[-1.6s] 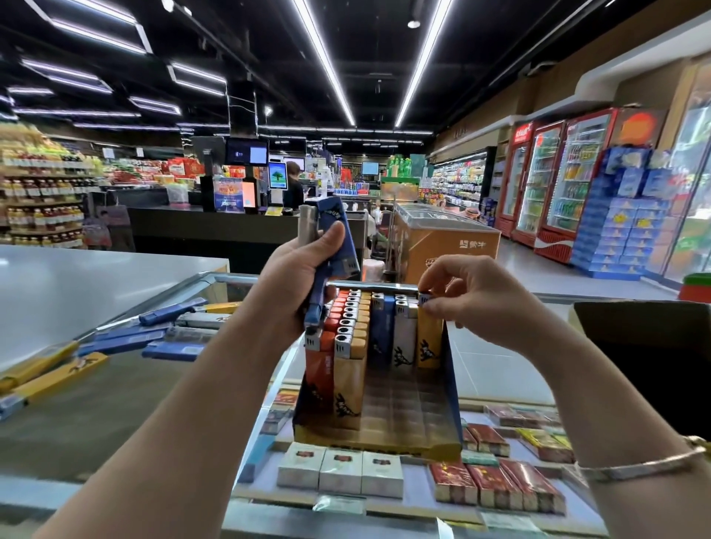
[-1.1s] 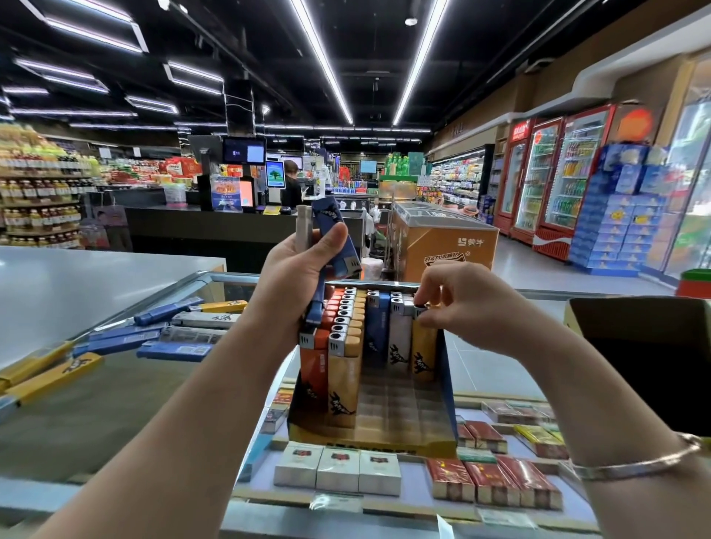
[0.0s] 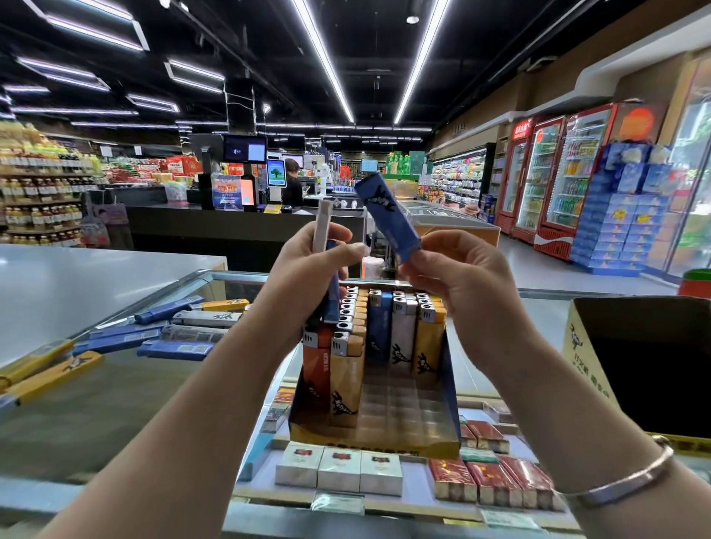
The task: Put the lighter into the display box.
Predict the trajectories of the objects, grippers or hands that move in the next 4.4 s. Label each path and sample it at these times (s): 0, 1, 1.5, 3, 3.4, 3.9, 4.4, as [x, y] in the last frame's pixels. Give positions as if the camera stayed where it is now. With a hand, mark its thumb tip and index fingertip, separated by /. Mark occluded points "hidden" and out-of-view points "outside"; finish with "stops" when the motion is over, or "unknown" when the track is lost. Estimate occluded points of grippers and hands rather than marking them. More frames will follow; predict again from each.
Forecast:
blue lighter: [388, 217] [382, 325] [379, 329] hidden hidden hidden hidden
blue lighter: [331, 286] [327, 271] [334, 274] [380, 331] [378, 339] [369, 346] [369, 346]
white lighter: [322, 230] [274, 235] [282, 232] [328, 246] [324, 245] [370, 237] [419, 250]
left hand: [366, 248]/[354, 243] [318, 233]/[304, 235] [328, 233]/[312, 236] [360, 265]/[355, 255] [363, 239]/[353, 256] [380, 246]/[366, 248] [398, 273]/[393, 240]
right hand: [408, 254]/[412, 247] [387, 294]/[372, 273] [377, 309]/[365, 294] [381, 303]/[366, 281] [371, 316]/[364, 297] [378, 284]/[368, 271] [417, 243]/[417, 233]

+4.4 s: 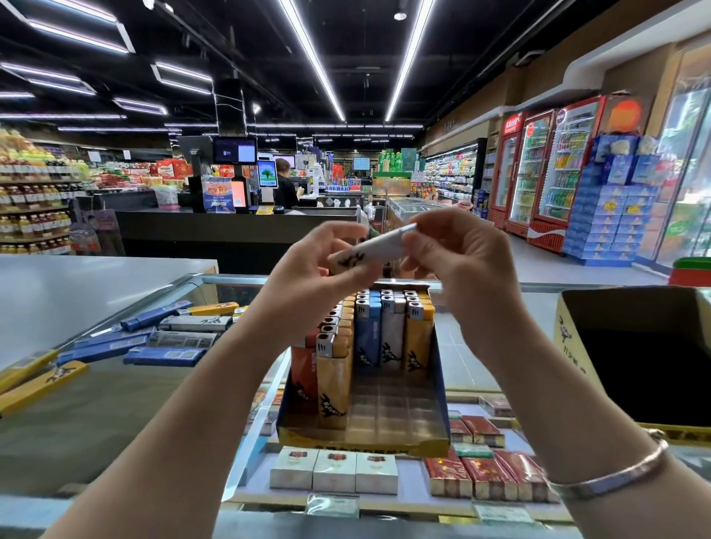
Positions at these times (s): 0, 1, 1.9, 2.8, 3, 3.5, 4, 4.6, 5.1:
white lighter: [374, 249] [391, 336] [367, 350] stops
blue lighter: [164, 357] [164, 357] [164, 357] [164, 357] [164, 357] [164, 357] [164, 357] [169, 370] [192, 356]
yellow lighter: [39, 387] [39, 387] [39, 387] hidden hidden [46, 394] [100, 320] [169, 342] [198, 326]
left hand: [383, 271]/[378, 238] [370, 300]/[374, 289] [155, 353]/[162, 310] [58, 374]/[38, 369] [78, 373]/[25, 368] [75, 389]/[17, 373] [97, 346]/[84, 319] [172, 385]/[168, 360] [200, 340]/[191, 326]
right hand: [402, 240]/[401, 230] [377, 315]/[387, 306] [371, 309]/[378, 300] [345, 312]/[351, 305] stops

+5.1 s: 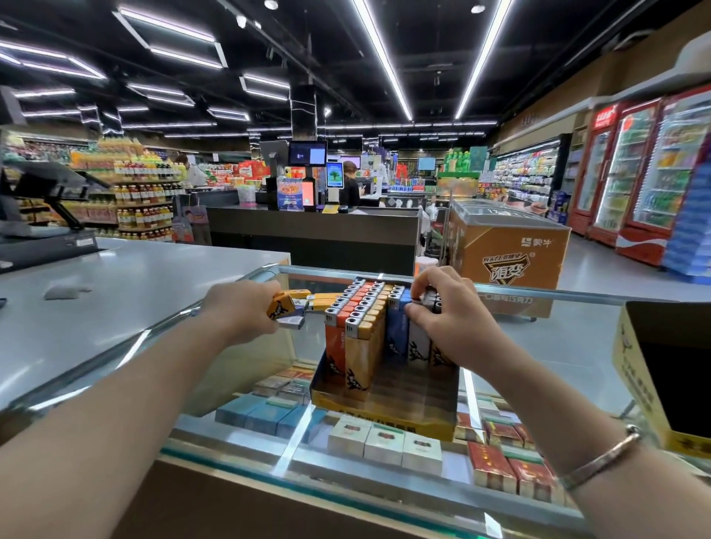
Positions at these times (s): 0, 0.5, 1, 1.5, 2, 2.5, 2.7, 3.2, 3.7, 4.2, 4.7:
white lighter: [291, 320] [288, 318] [284, 316] [409, 236] [435, 222] [415, 232] [418, 237] [412, 317] [410, 328] stops
blue lighter: [275, 329] [291, 321] [292, 294] [389, 220] [372, 226] [383, 244] [378, 243] [381, 250] [383, 255] [384, 256] [390, 259]
yellow lighter: [280, 306] [286, 312] [281, 286] [371, 216] [351, 217] [345, 239] [342, 239] [346, 241] [347, 244] [348, 244] [354, 246]
left hand: [282, 317]/[276, 305] [276, 337]/[285, 315] [296, 318]/[293, 292] [413, 244]/[399, 213] [394, 230]/[383, 213] [388, 246]/[393, 238] [386, 243]/[391, 240] [388, 247]/[389, 237] [390, 250]/[391, 246] [391, 251]/[392, 247] [397, 255]/[402, 251]
right hand: [401, 303]/[407, 296] [402, 301]/[408, 295] [402, 302]/[408, 297] [398, 297]/[406, 294] [429, 264]/[440, 245] [454, 242]/[454, 232] [453, 239]/[454, 226] [408, 293]/[409, 277] [406, 306]/[409, 293] [403, 312]/[400, 291] [406, 301]/[414, 302]

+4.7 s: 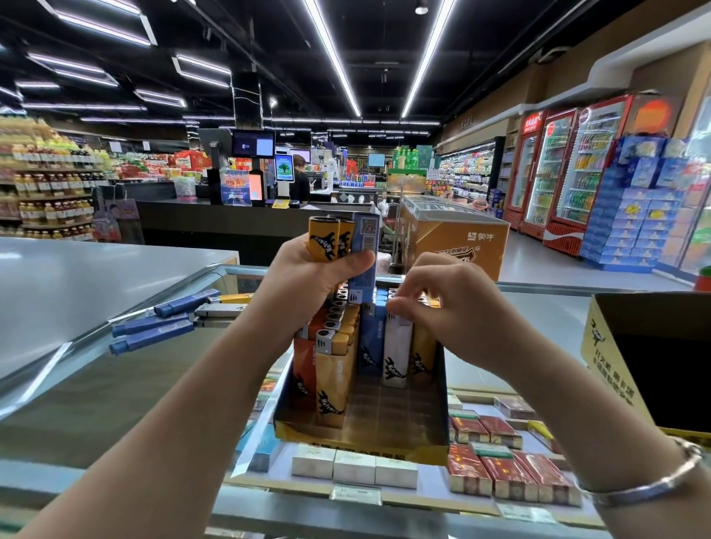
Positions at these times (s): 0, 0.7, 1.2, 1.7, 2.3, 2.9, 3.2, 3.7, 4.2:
blue lighter: [363, 258] [396, 265] [389, 310] [398, 256] [403, 282] [399, 291] [376, 335] [372, 341] [371, 343]
yellow lighter: [323, 242] [337, 252] [317, 240] [315, 239] [313, 239] [313, 239] [313, 239] [317, 241] [355, 267]
yellow lighter: [344, 242] [358, 251] [340, 239] [337, 239] [336, 239] [337, 238] [337, 238] [347, 240] [390, 268]
left hand: [373, 253]/[378, 248] [387, 274]/[392, 257] [368, 250]/[369, 248] [368, 249]/[369, 237] [360, 247]/[362, 242] [359, 245]/[363, 247] [359, 244]/[363, 245] [357, 265]/[375, 246] [388, 293]/[382, 274]
right hand: [382, 305]/[391, 306] [394, 258]/[392, 235] [380, 289]/[372, 268] [410, 264]/[433, 261] [403, 268]/[396, 244] [387, 280]/[408, 245] [358, 325]/[366, 300] [365, 313]/[359, 297] [378, 276]/[372, 253]

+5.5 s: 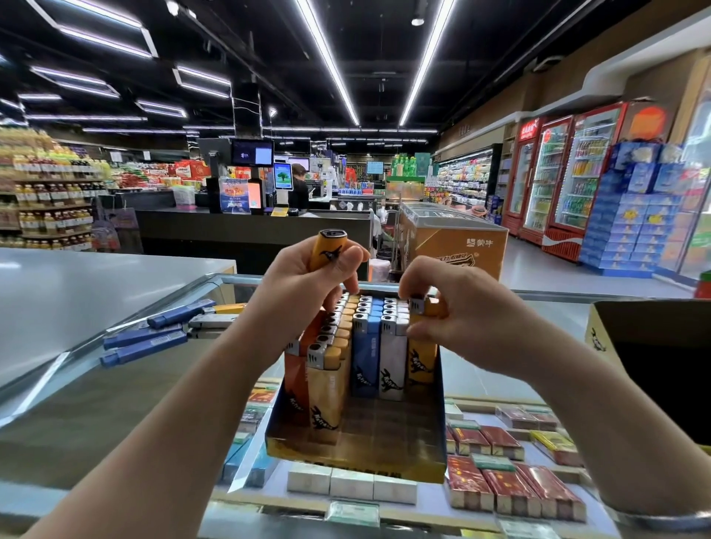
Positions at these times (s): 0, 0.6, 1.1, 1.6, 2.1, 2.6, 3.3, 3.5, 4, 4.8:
yellow lighter: [327, 252] [315, 250] [342, 255] [396, 280] [421, 350] [420, 370] [411, 374] stops
yellow lighter: [422, 342] [421, 358] [421, 362] [421, 362] hidden hidden hidden hidden hidden hidden
bunch of blue lighters: [143, 343] [143, 343] [143, 343] [143, 343] [143, 343] [143, 343] [143, 343] [143, 343] [165, 333] [178, 327]
left hand: [361, 251]/[373, 260] [338, 281]/[347, 253] [360, 255]/[355, 242] [368, 258]/[367, 244] [380, 314]/[395, 310] [375, 292]/[392, 305] [303, 258]/[316, 251] [247, 304]/[250, 277] [184, 335]/[157, 322] [168, 343]/[163, 328]
right hand: [397, 333]/[398, 303] [405, 331]/[412, 329] [368, 297]/[370, 259] [422, 259]/[416, 246] [404, 319]/[393, 314] [406, 339]/[412, 333] [370, 344]/[376, 298] [363, 345]/[371, 299] stops

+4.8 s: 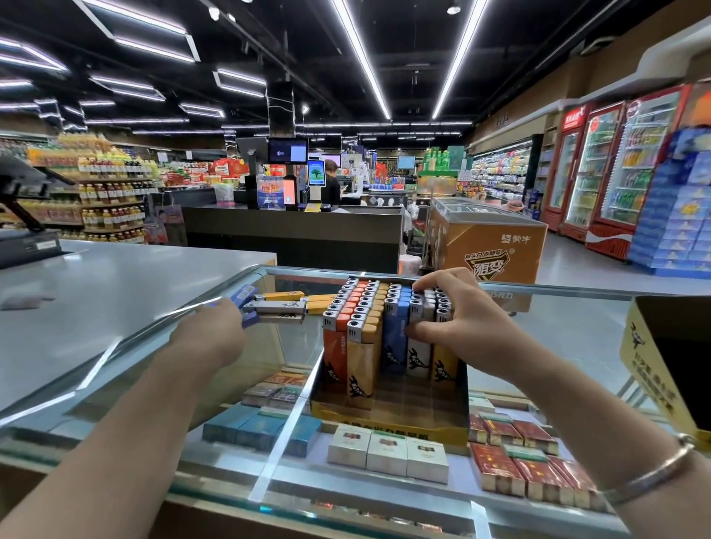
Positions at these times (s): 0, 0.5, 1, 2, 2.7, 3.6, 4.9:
white lighter: [276, 307] hidden hidden [310, 213] [438, 216] [421, 324] [422, 344]
white lighter: [278, 318] [285, 314] [293, 310] [322, 225] [373, 217] [352, 227] [398, 237]
bunch of blue lighters: [238, 309] [285, 306] [284, 312] [295, 247] [372, 246] [335, 262] [376, 261]
left hand: [227, 324]/[221, 311] [272, 299]/[286, 276] [290, 316]/[275, 320] [325, 216]/[330, 221] [384, 208]/[386, 213] [361, 218]/[361, 222] [411, 234]/[418, 239]
right hand: [400, 326]/[407, 286] [398, 328]/[404, 289] [400, 326]/[405, 288] [395, 304]/[402, 283] [460, 235]/[453, 219] [415, 297]/[397, 280] [407, 289]/[397, 268]

